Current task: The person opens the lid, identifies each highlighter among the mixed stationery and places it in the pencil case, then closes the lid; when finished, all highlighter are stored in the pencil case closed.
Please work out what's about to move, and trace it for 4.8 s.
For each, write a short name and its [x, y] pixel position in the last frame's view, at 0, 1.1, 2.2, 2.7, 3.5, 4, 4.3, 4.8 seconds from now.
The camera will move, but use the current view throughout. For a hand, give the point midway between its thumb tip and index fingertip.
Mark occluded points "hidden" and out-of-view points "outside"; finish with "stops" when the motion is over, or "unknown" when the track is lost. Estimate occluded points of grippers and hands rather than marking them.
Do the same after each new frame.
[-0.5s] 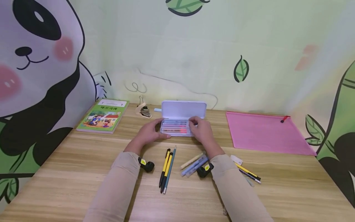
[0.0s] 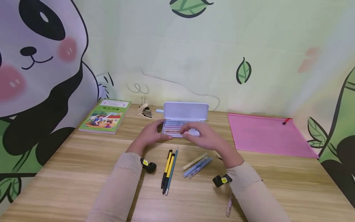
pale yellow highlighter: [195, 162] [189, 154] [190, 139] [185, 132] [178, 131] stops
right hand: [181, 132] [192, 150] [196, 134] [192, 126] [187, 129] [185, 130] [186, 128] [186, 134]

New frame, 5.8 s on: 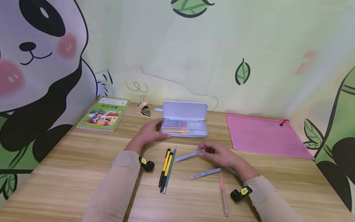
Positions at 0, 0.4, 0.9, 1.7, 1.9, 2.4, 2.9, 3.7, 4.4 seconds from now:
light blue highlighter: [189, 156] [189, 154] [189, 154] [183, 131] [178, 124] [180, 123] [179, 123] stops
right hand: [195, 151] [196, 148] [196, 148] [192, 127] [187, 120] [189, 121] [187, 121] [188, 121] [168, 148]

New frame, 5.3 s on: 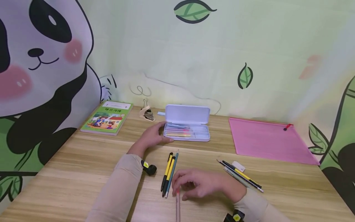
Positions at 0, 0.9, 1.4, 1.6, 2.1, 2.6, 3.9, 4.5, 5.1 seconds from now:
peach orange highlighter: [178, 207] [176, 205] [173, 195] [173, 186] [177, 162] [184, 138] [181, 133] stops
right hand: [177, 189] [180, 186] [180, 173] [180, 167] [187, 151] [193, 134] [188, 131] [188, 135] [196, 166]

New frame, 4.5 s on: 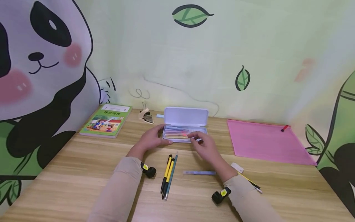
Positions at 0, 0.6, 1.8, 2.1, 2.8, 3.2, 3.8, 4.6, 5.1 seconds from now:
periwinkle purple highlighter: [199, 173] [199, 173] [196, 155] [189, 141] [181, 130] [181, 129] [180, 131] stops
right hand: [187, 137] [195, 168] [196, 151] [189, 139] [184, 128] [188, 127] [188, 127] [187, 128] [185, 131]

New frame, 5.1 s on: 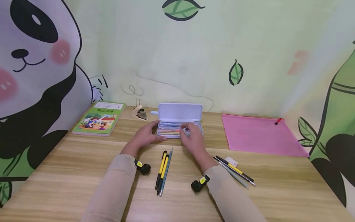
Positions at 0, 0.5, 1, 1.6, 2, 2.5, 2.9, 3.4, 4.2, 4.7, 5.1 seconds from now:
gray-green highlighter: [237, 178] [237, 178] [237, 178] [240, 174] [239, 173] [228, 178] [201, 165] [176, 136] [174, 125] stops
right hand: [179, 127] [179, 137] [205, 155] [218, 160] [217, 161] [216, 162] [208, 160] [185, 132] [182, 123] [186, 121] [189, 120]

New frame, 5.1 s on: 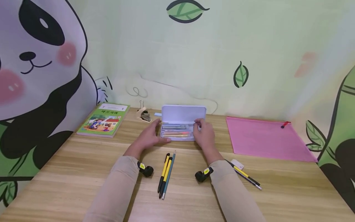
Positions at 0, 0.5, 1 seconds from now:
right hand: [193, 122] [203, 117] [201, 118]

